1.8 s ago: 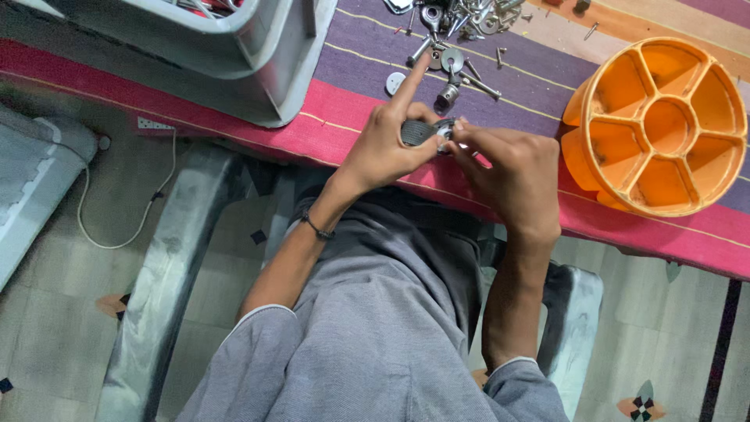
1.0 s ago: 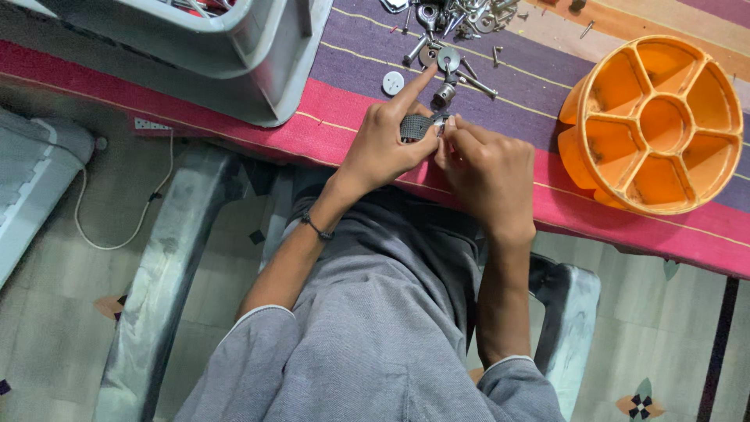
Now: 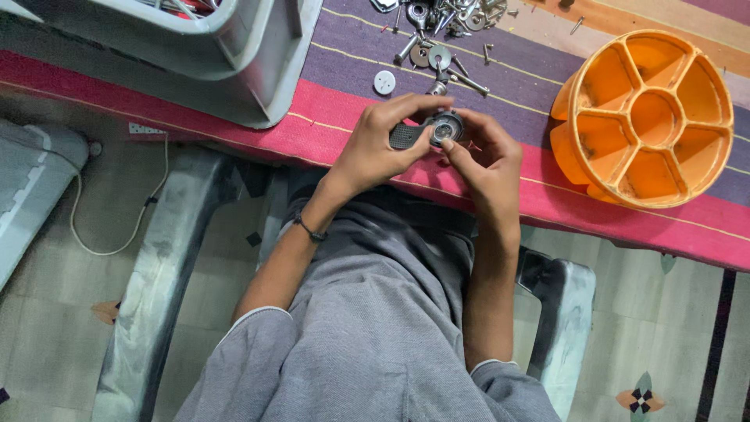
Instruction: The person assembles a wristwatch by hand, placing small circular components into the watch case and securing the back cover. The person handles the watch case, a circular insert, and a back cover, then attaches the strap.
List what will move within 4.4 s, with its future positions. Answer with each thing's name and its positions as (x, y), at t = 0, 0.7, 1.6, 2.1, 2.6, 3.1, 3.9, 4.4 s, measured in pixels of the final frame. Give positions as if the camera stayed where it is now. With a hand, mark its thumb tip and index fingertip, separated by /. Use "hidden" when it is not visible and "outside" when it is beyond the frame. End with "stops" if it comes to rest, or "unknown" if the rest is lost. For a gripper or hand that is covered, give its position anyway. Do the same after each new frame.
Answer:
black wristwatch case with strap: (444, 129) (436, 133) (416, 119) (415, 124) (441, 122) (445, 115) (427, 111) (435, 110)
left hand: (431, 132)/(447, 98) (430, 133)/(444, 95) (423, 128)/(424, 77) (427, 132)/(437, 85) (433, 134)/(440, 87) (432, 125)/(447, 87) (419, 120)/(430, 86) (429, 119)/(442, 81)
right hand: (445, 142)/(452, 110) (446, 136)/(460, 105) (430, 140)/(438, 125) (437, 140)/(439, 115) (444, 141)/(452, 89) (473, 126)/(470, 97) (461, 120)/(449, 102) (459, 119)/(465, 82)

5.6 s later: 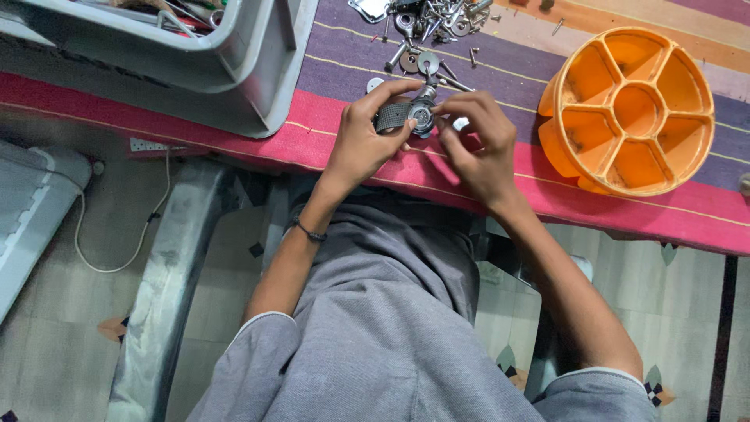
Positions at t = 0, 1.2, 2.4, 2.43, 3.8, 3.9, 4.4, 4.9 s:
black wristwatch case with strap: (420, 117) (421, 117) (433, 118) (433, 117) (451, 111) stops
left hand: (416, 121)/(421, 80) (415, 123)/(425, 83) (429, 126)/(425, 86) (429, 128)/(426, 88) (416, 140)/(455, 117) (422, 148)/(465, 124) (431, 120)/(433, 90) (433, 136)/(437, 91)
right hand: (442, 123)/(439, 109) (438, 120)/(450, 104) (432, 131)/(438, 108) (432, 129)/(437, 107) (473, 104)/(466, 96) (469, 102)/(467, 101) (461, 115)/(476, 70) (449, 128)/(462, 74)

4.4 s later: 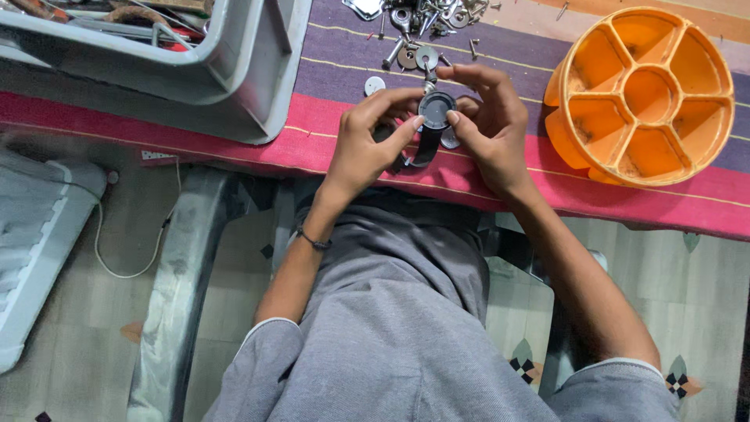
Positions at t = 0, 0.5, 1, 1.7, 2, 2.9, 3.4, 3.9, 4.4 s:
black wristwatch case with strap: (436, 110) (433, 113) (431, 119) (337, 70) (328, 69) (369, 163) (394, 137) (390, 129) (385, 120)
thin glossy dark dial disc: (420, 127) (420, 127) (420, 127) (420, 127) (420, 127) (453, 108) (450, 114) (448, 114) (443, 114)
white round watch insert: (374, 87) (374, 87) (374, 87) (374, 87) (374, 87) (374, 87) (374, 87) (381, 47) (378, 49)
left hand: (419, 122)/(420, 91) (421, 138)/(421, 92) (433, 146)/(433, 91) (331, 83)/(332, 49) (333, 83)/(316, 46) (365, 158)/(360, 128) (404, 108)/(401, 106) (412, 89)/(406, 78) (402, 132)/(382, 96)
right hand: (449, 115)/(461, 69) (437, 129)/(448, 73) (448, 120)/(455, 68) (505, 81)/(492, 77) (450, 118)/(450, 108) (461, 105)/(456, 108) (461, 111)/(454, 110) (458, 110)/(450, 111) (450, 113)/(444, 111)

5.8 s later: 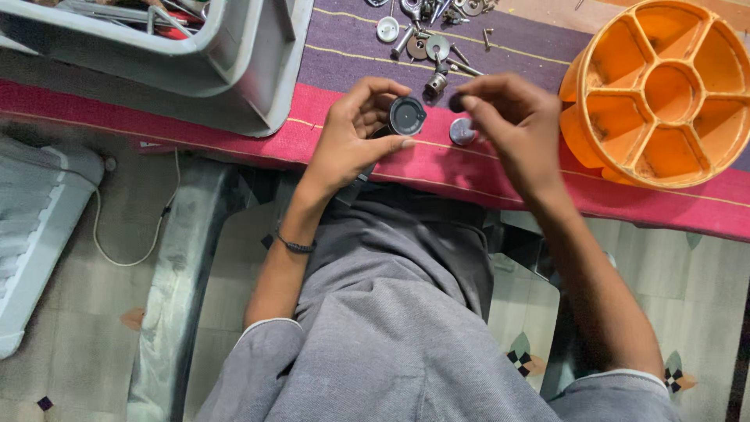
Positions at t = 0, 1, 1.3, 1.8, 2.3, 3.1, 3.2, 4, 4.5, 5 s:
black wristwatch case with strap: (407, 115) (407, 120) (410, 120) (411, 121) (410, 121) (415, 126) (414, 124) (414, 129) (417, 141) (418, 139)
thin glossy dark dial disc: (458, 102) (474, 104) (478, 105) (486, 103) (481, 109) (475, 109) (474, 110) (465, 109) (417, 142) (418, 139)
left hand: (411, 146)/(404, 92) (410, 144)/(406, 98) (414, 146)/(408, 101) (415, 147)/(410, 102) (415, 147)/(409, 101) (414, 149)/(416, 105) (414, 150)/(415, 106) (409, 152)/(419, 103) (406, 164)/(421, 117) (408, 165)/(422, 114)
right hand: (469, 102)/(464, 95) (436, 117)/(439, 113) (482, 88)/(487, 73) (486, 103)/(500, 96) (508, 101)/(508, 96) (474, 114)/(499, 108) (472, 112)/(490, 107) (474, 106)/(472, 102) (422, 142)/(425, 133) (426, 136)/(444, 119)

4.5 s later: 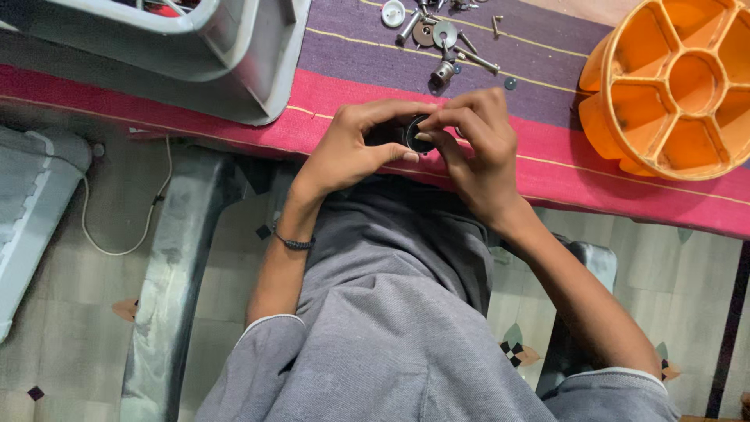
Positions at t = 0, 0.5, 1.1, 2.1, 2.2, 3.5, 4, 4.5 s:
left hand: (409, 157)/(426, 106) (411, 157)/(427, 103) (412, 157)/(428, 103) (410, 152)/(425, 101) (411, 153)/(425, 101) (414, 129)/(419, 104) stops
right hand: (426, 133)/(431, 123) (430, 127)/(450, 110) (427, 139)/(441, 105) (424, 131)/(427, 112) (425, 131)/(427, 116) (432, 128)/(442, 116) (430, 130)/(433, 114) (434, 134)/(436, 103)

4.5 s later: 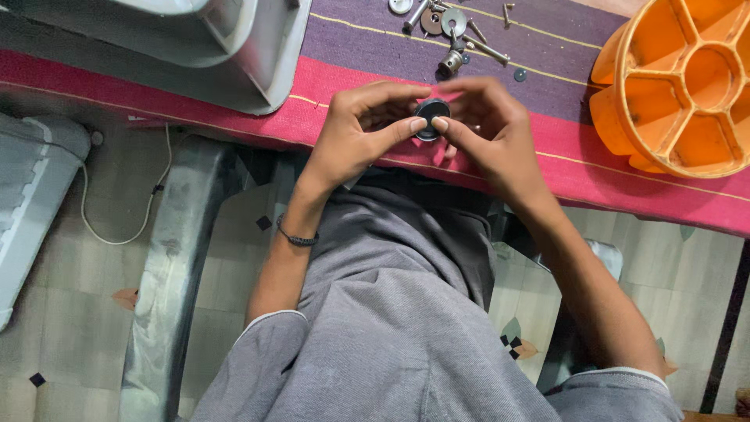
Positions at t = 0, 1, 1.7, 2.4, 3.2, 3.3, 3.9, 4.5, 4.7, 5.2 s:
thin glossy dark dial disc: (431, 118) (460, 174) (436, 117) (433, 118) stops
left hand: (418, 125)/(427, 91) (420, 136)/(428, 108) (417, 126)/(423, 96) (416, 126)/(424, 97) (417, 124)/(422, 102) (417, 124)/(423, 103) (420, 122)/(423, 101) stops
right hand: (441, 127)/(443, 94) (462, 178)/(477, 191) (447, 124)/(453, 109) (437, 123)/(450, 101) (437, 125)/(442, 114) (436, 126)/(442, 115) (438, 125)/(441, 113) (439, 126)/(442, 110) (438, 126)/(440, 111) (443, 121)/(441, 108)

